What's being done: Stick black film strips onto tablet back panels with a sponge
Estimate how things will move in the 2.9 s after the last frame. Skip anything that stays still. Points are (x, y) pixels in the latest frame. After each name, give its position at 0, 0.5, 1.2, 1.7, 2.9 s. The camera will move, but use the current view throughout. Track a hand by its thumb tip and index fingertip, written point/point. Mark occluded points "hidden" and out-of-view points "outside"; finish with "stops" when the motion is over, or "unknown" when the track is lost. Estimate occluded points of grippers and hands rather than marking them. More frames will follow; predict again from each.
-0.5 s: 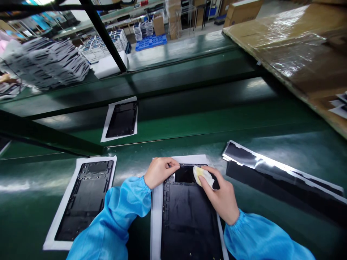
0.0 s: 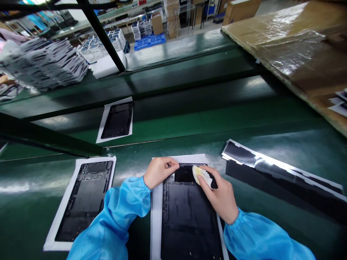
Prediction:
yellow and white sponge: (202, 176) (202, 176) (202, 176) (203, 177) (180, 174)
left hand: (177, 166)/(178, 168) (177, 168)/(178, 166) (177, 167)/(178, 167) (178, 168)/(178, 164) (174, 194)/(179, 178)
right hand: (202, 175)/(199, 169) (201, 175)/(199, 169) (201, 175)/(199, 169) (201, 175)/(199, 169) (185, 172)/(181, 165)

